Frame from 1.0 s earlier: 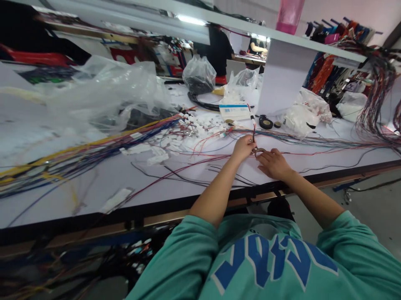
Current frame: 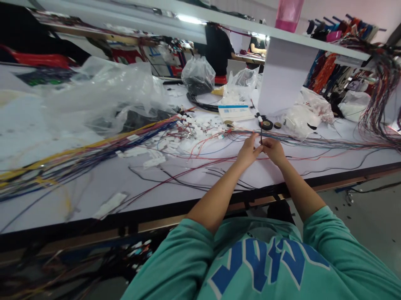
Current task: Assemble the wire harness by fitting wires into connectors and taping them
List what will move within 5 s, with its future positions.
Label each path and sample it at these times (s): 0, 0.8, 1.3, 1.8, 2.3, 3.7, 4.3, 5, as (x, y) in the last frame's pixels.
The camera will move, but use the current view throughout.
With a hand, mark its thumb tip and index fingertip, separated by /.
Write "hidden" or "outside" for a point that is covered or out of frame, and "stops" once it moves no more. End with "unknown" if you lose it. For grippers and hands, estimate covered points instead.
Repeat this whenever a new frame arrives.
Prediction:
red wire harness with black taped branch: (261, 146) (267, 149) (259, 151) (260, 151) (257, 153) (255, 155) (250, 157) (253, 153)
thin black tape roll: (264, 149) (268, 161) (260, 156) (267, 154) (263, 156) hidden (262, 156) (262, 156)
left hand: (259, 147)/(259, 138) (266, 152)/(264, 155) (265, 146)/(259, 153) (261, 148)/(257, 154) (260, 155)/(259, 155) (256, 154)/(255, 157) (256, 157)/(252, 162) (256, 151)/(254, 157)
right hand: (259, 147)/(259, 145) (267, 145)/(265, 149) (259, 163)/(257, 155) (268, 153)/(264, 152) (264, 154)/(258, 152) (255, 164)/(252, 167) (259, 155)/(256, 156) (257, 157)/(256, 158)

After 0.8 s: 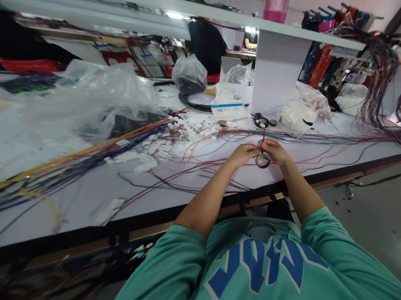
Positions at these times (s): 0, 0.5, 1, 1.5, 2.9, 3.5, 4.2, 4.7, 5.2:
red wire harness with black taped branch: (261, 148) (253, 150) (255, 150) (252, 152) (250, 154) (247, 157) (249, 152) (255, 150) (252, 154)
thin black tape roll: (263, 161) (254, 156) (263, 153) (259, 154) hidden (257, 155) (258, 155) (261, 153) (263, 151)
left hand: (260, 151)/(259, 155) (259, 145)/(254, 152) (256, 147)/(252, 154) (256, 154)/(255, 154) (251, 154)/(251, 156) (251, 157)/(247, 161) (252, 150)/(249, 156) (233, 155)/(232, 157) unknown
right hand: (261, 144)/(260, 148) (253, 163)/(251, 154) (263, 151)/(260, 150) (260, 153)/(253, 152) (250, 164)/(247, 167) (255, 155)/(253, 155) (254, 156)/(252, 157) (256, 153)/(256, 157) (257, 152)/(258, 153)

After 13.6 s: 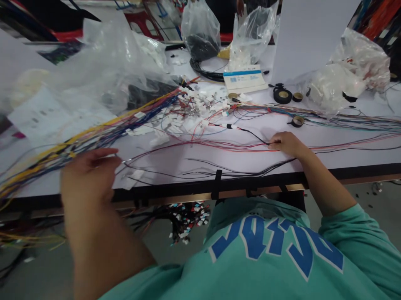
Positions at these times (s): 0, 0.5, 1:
left hand: (125, 160)/(124, 153) (249, 147)/(250, 147) (251, 141)/(254, 144)

